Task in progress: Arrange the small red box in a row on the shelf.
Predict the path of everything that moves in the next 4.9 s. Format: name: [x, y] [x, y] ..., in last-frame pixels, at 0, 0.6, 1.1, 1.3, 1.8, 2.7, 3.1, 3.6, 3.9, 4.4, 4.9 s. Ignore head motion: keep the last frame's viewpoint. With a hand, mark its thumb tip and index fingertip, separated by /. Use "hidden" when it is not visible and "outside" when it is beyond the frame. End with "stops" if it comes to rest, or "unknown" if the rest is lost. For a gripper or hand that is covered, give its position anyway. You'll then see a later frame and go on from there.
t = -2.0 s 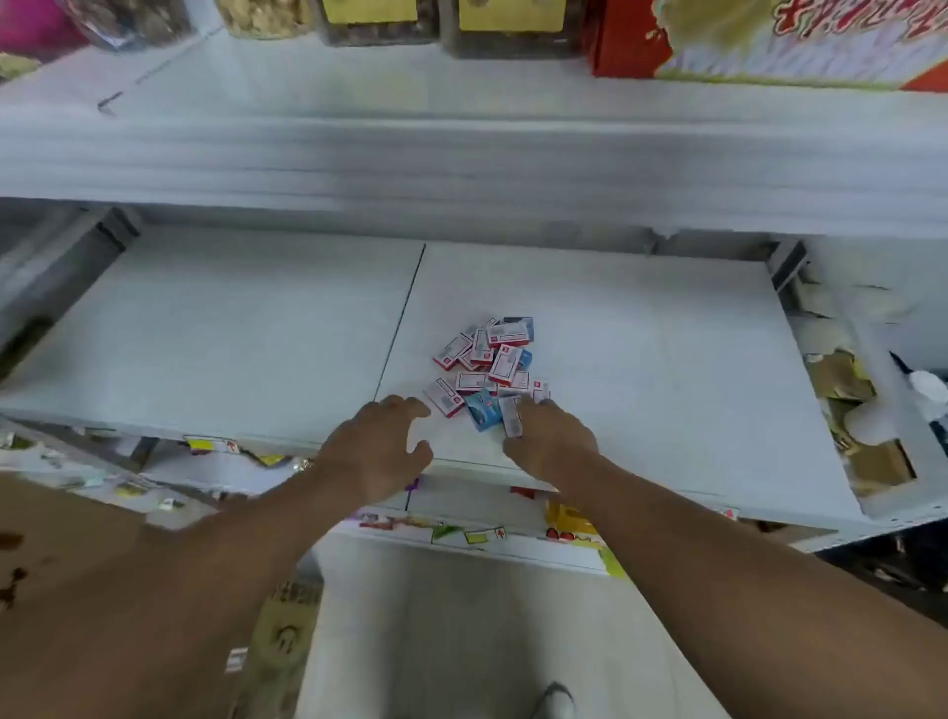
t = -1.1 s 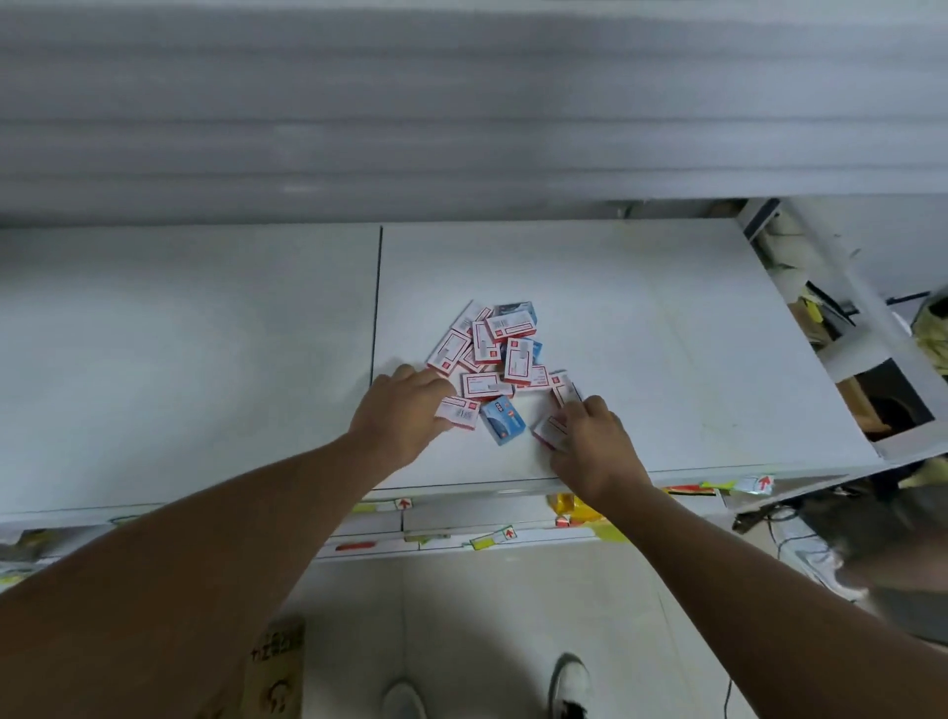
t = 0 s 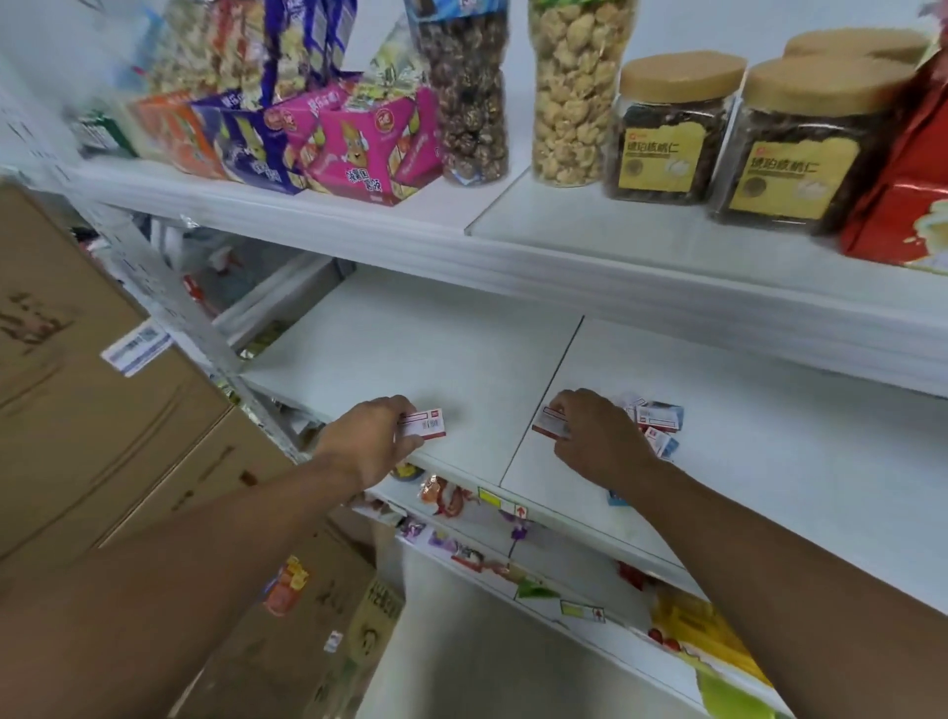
small red and white box: [424, 424] [400, 433] [432, 428] [451, 411] [496, 405] [495, 403] [495, 403] [499, 404] [502, 404] [508, 389] [507, 384]
small red and white box: [551, 424] [502, 447] [521, 453] [521, 466] [514, 473] [478, 425] [481, 423] [487, 424] [495, 418] [501, 403] [501, 400]
left hand: [419, 434]/[414, 416] [399, 443]/[398, 425] [430, 438]/[428, 425] [450, 418]/[448, 406] [495, 414]/[493, 400] [425, 430]/[436, 423] [454, 416]/[457, 401] [467, 401]/[476, 397] [473, 393]/[488, 398] [475, 364]/[496, 376] [482, 369]/[480, 365]
right hand: [560, 444]/[554, 415] [513, 466]/[511, 435] [528, 470]/[522, 446] [529, 480]/[522, 460] [519, 491]/[515, 470] [490, 440]/[488, 415] [500, 421]/[519, 412] [504, 413]/[511, 402] [511, 394]/[522, 393] [515, 378]/[517, 378] [508, 385]/[510, 381]

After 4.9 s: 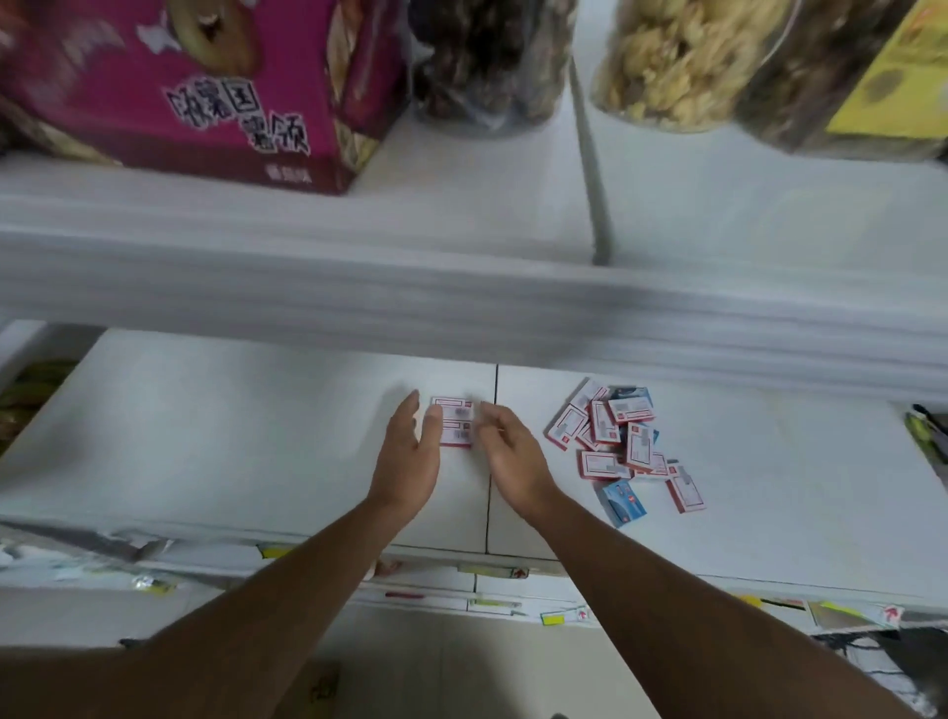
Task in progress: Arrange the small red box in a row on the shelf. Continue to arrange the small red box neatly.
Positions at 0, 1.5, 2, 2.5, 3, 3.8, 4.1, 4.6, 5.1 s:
small red and white box: [683, 486] [683, 486] [683, 486] [683, 486] [682, 478] [750, 496] [762, 471] [690, 497] [608, 613]
small red and white box: [638, 445] [638, 445] [638, 445] [638, 445] [638, 445] [649, 441] [636, 455] [537, 571] outside
left hand: [433, 406]/[418, 394] [508, 605]/[489, 541] [702, 559]/[660, 504] [704, 519]/[677, 486] [628, 507]/[615, 483] [653, 455]/[636, 422] [645, 469]/[627, 447] [550, 602]/[519, 542] outside/[355, 698]
right hand: [478, 421]/[471, 411] [671, 639]/[659, 570] [860, 618]/[845, 536] [765, 529]/[761, 480] [691, 490]/[700, 464] [789, 523]/[765, 492] [815, 493]/[778, 456] [745, 531]/[703, 482] [675, 673]/[618, 617]

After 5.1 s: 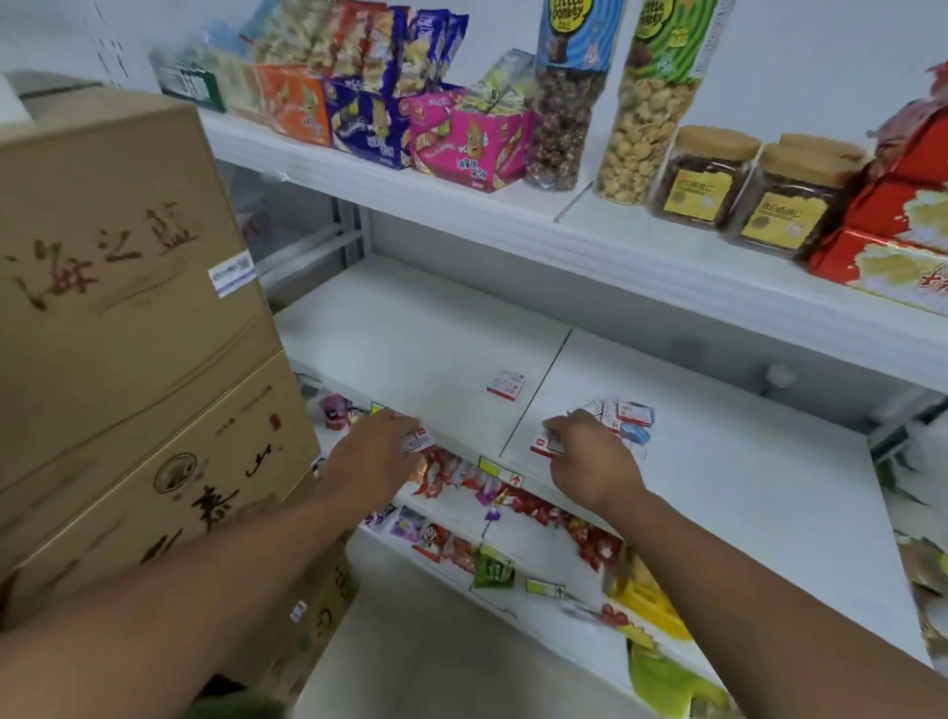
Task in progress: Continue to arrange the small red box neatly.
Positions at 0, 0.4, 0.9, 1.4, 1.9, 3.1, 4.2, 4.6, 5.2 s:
small red and white box: [504, 391] [504, 391] [504, 391] [504, 391] [504, 391] [504, 391] [504, 391] [504, 391] [513, 374]
small red and white box: [547, 443] [529, 452] [537, 436] [546, 467] [541, 476] [480, 431] [490, 414] [498, 407] [504, 395]
small red and white box: [418, 439] [406, 447] [447, 407] [471, 409] [504, 406] [490, 402] [495, 398] [503, 394] [509, 385]
left hand: [420, 452]/[414, 421] [413, 461]/[412, 435] [446, 418]/[448, 392] [467, 417]/[472, 397] [499, 413]/[510, 400] [439, 415]/[444, 400] [474, 376]/[484, 378] [484, 367]/[493, 373] [489, 361]/[500, 367]
right hand: [565, 460]/[548, 436] [545, 470]/[529, 443] [549, 447]/[539, 419] [554, 478]/[546, 450] [548, 479]/[541, 453] [481, 429]/[484, 418] [510, 392]/[514, 386] [518, 378]/[512, 376] [524, 369]/[509, 370]

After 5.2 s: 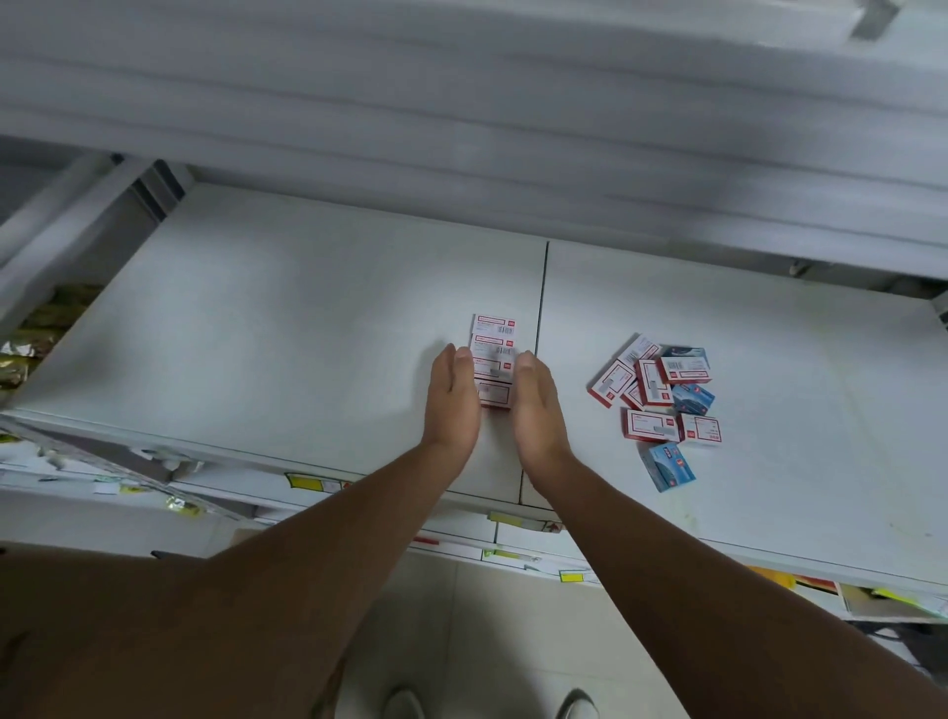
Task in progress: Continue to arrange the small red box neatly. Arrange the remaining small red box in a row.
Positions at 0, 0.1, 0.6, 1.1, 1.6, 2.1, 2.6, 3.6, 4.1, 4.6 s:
small red and white box: [684, 369] [684, 369] [684, 369] [684, 369] [684, 369] [684, 369] [686, 367] [763, 425] [804, 454] [756, 399]
small red and white box: [653, 383] [653, 383] [653, 383] [653, 383] [653, 383] [653, 383] [653, 383] [664, 364] [662, 365] [636, 398]
left hand: [460, 358]/[477, 356] [458, 362]/[463, 355] [507, 340]/[496, 314] [592, 489]/[566, 426] [652, 570]/[632, 493] [719, 548]/[697, 479] [670, 502]/[640, 453] [696, 376]/[647, 364] [679, 384]/[656, 366] [653, 433]/[642, 408]
right hand: [526, 363]/[500, 368] [542, 372]/[517, 378] [681, 341]/[685, 300] [739, 480]/[714, 420] [904, 561]/[897, 478] [933, 570]/[921, 482] [751, 412]/[732, 373] [803, 445]/[805, 440] [854, 473]/[850, 465] [829, 419]/[821, 412]

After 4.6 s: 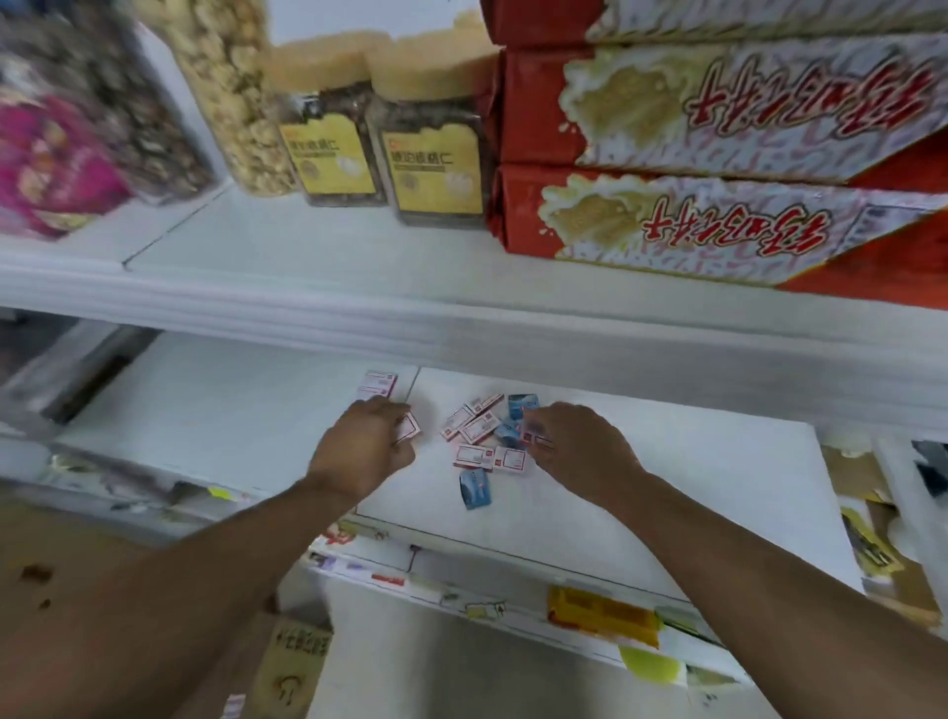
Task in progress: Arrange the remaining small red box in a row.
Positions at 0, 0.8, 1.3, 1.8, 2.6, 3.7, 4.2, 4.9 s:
small red and white box: [533, 431] [346, 517] [323, 543] [361, 498] [389, 509] [307, 484] [296, 485] [321, 464]
small red and white box: [406, 427] [183, 588] [179, 583] [219, 512] [335, 454] [324, 457] [324, 457] [334, 447]
left hand: [402, 451]/[401, 433] [170, 616]/[190, 559] [167, 609]/[190, 551] [212, 535]/[224, 485] [327, 466]/[343, 438] [253, 503]/[262, 485] [279, 485]/[286, 466] [295, 434]/[321, 430]
right hand: [529, 441]/[533, 436] [335, 536]/[334, 501] [309, 568]/[315, 529] [353, 505]/[358, 479] [384, 525]/[390, 517] [306, 494]/[314, 471] [312, 482]/[325, 469] [327, 443]/[338, 428]

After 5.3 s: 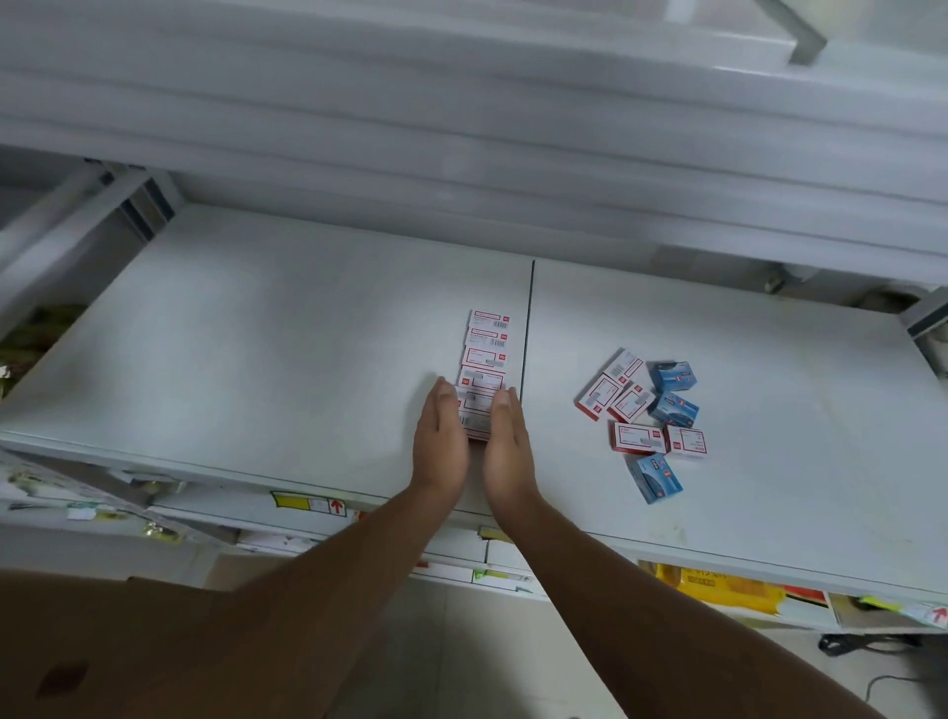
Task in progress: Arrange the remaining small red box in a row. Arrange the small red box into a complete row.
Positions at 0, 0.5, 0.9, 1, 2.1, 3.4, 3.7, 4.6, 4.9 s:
small red and white box: [638, 437] [638, 437] [638, 437] [638, 437] [638, 437] [638, 437] [638, 437] [652, 431] [731, 442]
left hand: [452, 383]/[469, 379] [453, 370]/[477, 368] [409, 350]/[396, 336] [421, 337]/[404, 316] [673, 478]/[634, 399] [630, 550]/[601, 497] [598, 551]/[571, 508] [606, 404]/[592, 379] [607, 408]/[585, 385]
right hand: [502, 396]/[491, 380] [508, 378]/[487, 373] [578, 361]/[564, 356] [604, 333]/[592, 326] [845, 456]/[828, 393] [682, 471]/[664, 440] [641, 456]/[638, 434] [662, 445]/[645, 407] [740, 459]/[727, 422]

